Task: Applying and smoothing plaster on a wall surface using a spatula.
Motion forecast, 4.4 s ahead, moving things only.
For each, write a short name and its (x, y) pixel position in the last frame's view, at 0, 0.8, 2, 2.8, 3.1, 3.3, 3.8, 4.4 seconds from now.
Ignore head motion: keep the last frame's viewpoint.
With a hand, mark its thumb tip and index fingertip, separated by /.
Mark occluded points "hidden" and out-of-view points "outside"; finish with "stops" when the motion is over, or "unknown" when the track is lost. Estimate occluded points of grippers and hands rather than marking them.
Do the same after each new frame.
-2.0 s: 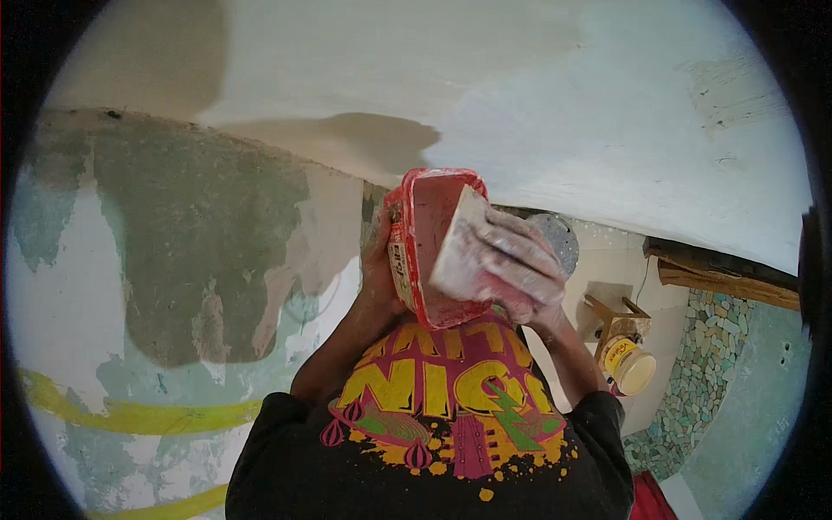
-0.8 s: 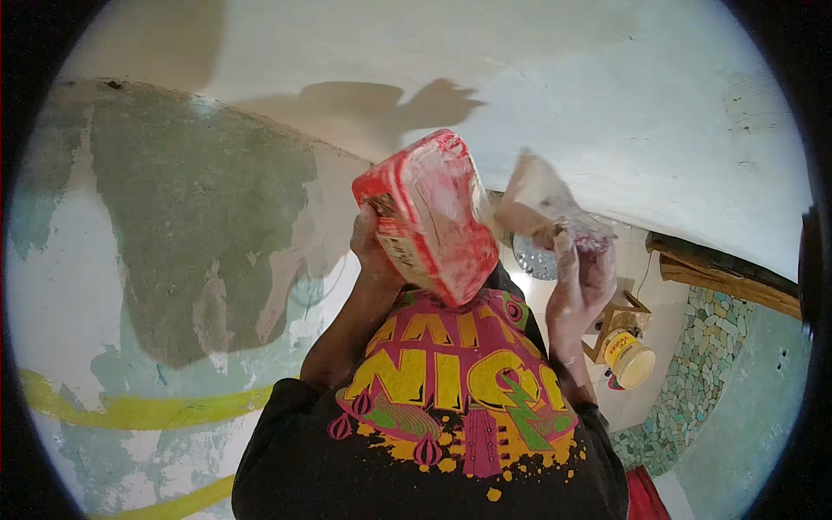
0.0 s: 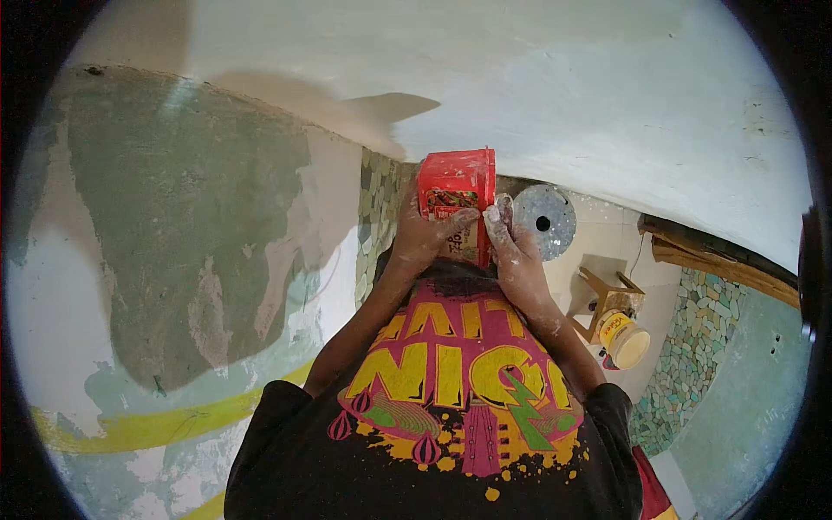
red plastic plaster tub: (458, 201) (454, 198) (434, 189) (415, 180) (439, 188) (447, 168) (443, 179) (455, 209)
plaster-covered spatula: (501, 218) (497, 229) (518, 204) (589, 199) (800, 259) hidden hidden hidden
left hand: (475, 212)/(446, 170) (472, 200)/(442, 168) (442, 188)/(424, 168) (381, 135)/(429, 124) (417, 141)/(450, 139) (405, 123)/(454, 114) (408, 136)/(455, 135) (423, 157)/(478, 164)
right hand: (495, 212)/(473, 207) (502, 230)/(488, 223) (533, 219)/(520, 203) (619, 227)/(616, 192) (783, 292)/(795, 280) unknown

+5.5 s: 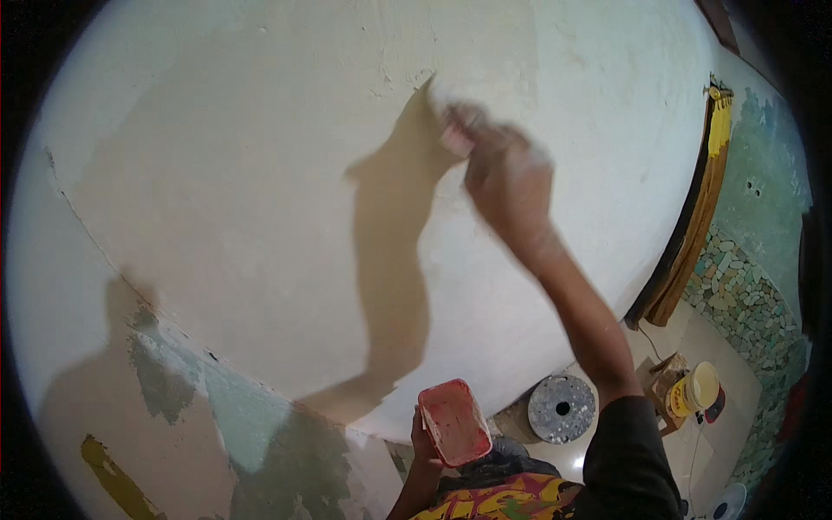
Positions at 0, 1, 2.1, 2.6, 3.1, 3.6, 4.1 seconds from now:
plaster-covered spatula: (452, 121) (397, 93) (343, 97) outside outside outside outside
right hand: (482, 148)/(454, 117) (423, 79)/(389, 78) (378, 85)/(345, 90) outside outside outside outside

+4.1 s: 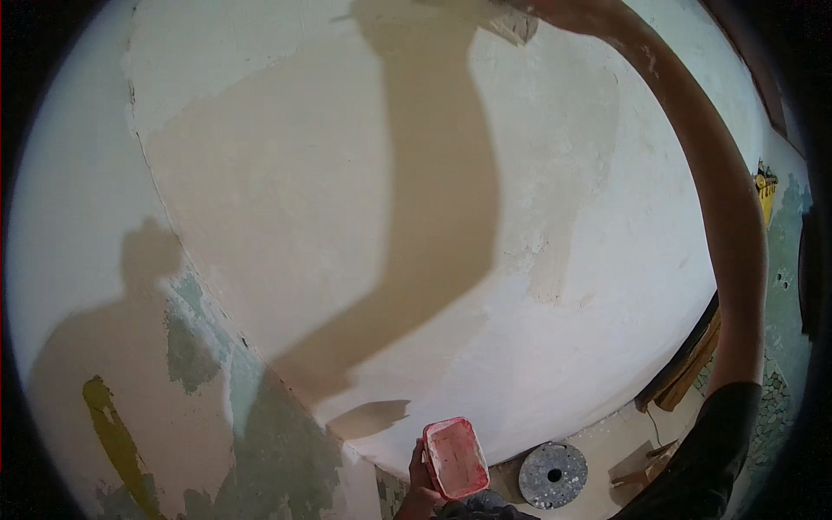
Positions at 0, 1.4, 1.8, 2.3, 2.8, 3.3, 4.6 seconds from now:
plaster-covered spatula: (507, 22) outside (473, 73) (461, 59) (434, 90) (447, 97) (536, 10)
right hand: outside outside (512, 53)/(483, 45) (505, 60)/(478, 50) (454, 111)/(441, 68) (471, 106)/(448, 73) outside/(542, 7)

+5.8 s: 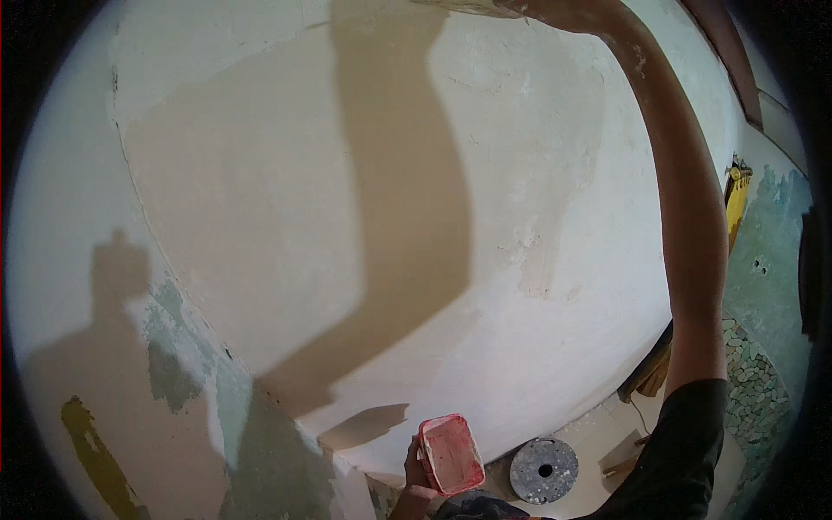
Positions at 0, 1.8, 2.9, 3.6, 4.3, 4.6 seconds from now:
plaster-covered spatula: (474, 6) (479, 16) (536, 194) (513, 304) (515, 242) (550, 223)
left hand: (412, 436)/(436, 429) (411, 437)/(440, 426) (400, 449)/(432, 439) (406, 441)/(438, 432) (412, 438)/(443, 430) (431, 427)/(466, 419)
right hand: outside (512, 23)/(507, 28) (543, 195)/(524, 182) (526, 314)/(523, 285) (515, 274)/(503, 233) (559, 240)/(535, 206)

